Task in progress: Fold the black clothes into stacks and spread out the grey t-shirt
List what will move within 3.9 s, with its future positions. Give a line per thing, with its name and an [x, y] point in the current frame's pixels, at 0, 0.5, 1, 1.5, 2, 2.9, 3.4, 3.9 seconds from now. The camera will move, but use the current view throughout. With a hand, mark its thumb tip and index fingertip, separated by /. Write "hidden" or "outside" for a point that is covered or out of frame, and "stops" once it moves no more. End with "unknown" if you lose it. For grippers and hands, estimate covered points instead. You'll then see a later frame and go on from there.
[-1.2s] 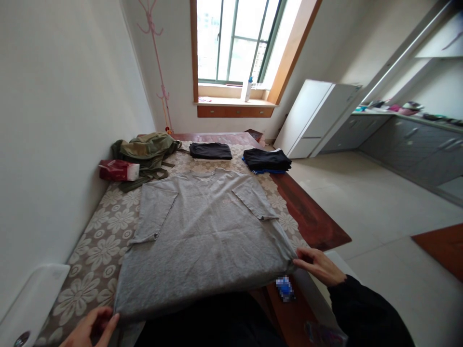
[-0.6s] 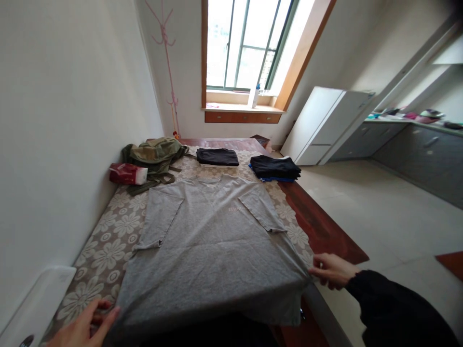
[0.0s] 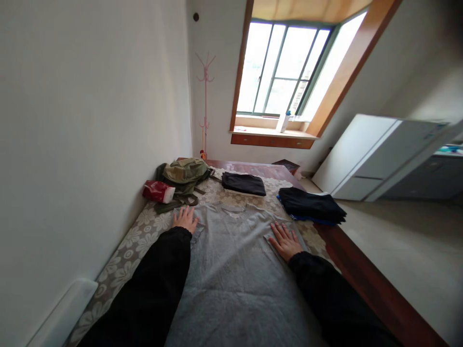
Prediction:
grey t-shirt: [235, 275] [249, 213] stops
olive green backpack: [184, 173] [184, 173] [186, 168] [186, 163] [183, 168] stops
red tissue pack: [158, 192] [158, 192] [158, 192] [158, 192] [164, 185] [184, 157] stops
right hand: [272, 240]/[272, 227] [187, 204]/[184, 183] [178, 185]/[175, 176] [179, 174]/[177, 168] [170, 183]/[165, 177] [176, 174]/[179, 162] [189, 200]/[185, 188] [287, 227]/[290, 218]

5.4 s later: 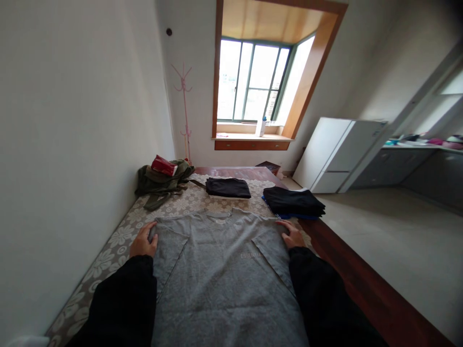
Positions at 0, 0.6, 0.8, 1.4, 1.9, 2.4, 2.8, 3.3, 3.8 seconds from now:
grey t-shirt: [223, 280] [222, 293] [220, 295] [220, 292] [221, 270] stops
left hand: [153, 234]/[156, 222] [156, 233]/[158, 222] [167, 234]/[164, 223] [172, 221]/[171, 219] [187, 223]/[188, 215] [196, 228]/[194, 216] [201, 233]/[198, 218] stops
right hand: [284, 235]/[276, 223] [284, 235]/[279, 219] [267, 230]/[267, 216] [255, 217]/[254, 215] [245, 220]/[244, 213] [239, 226]/[238, 213] [233, 231]/[234, 216] [233, 232]/[235, 215] unknown

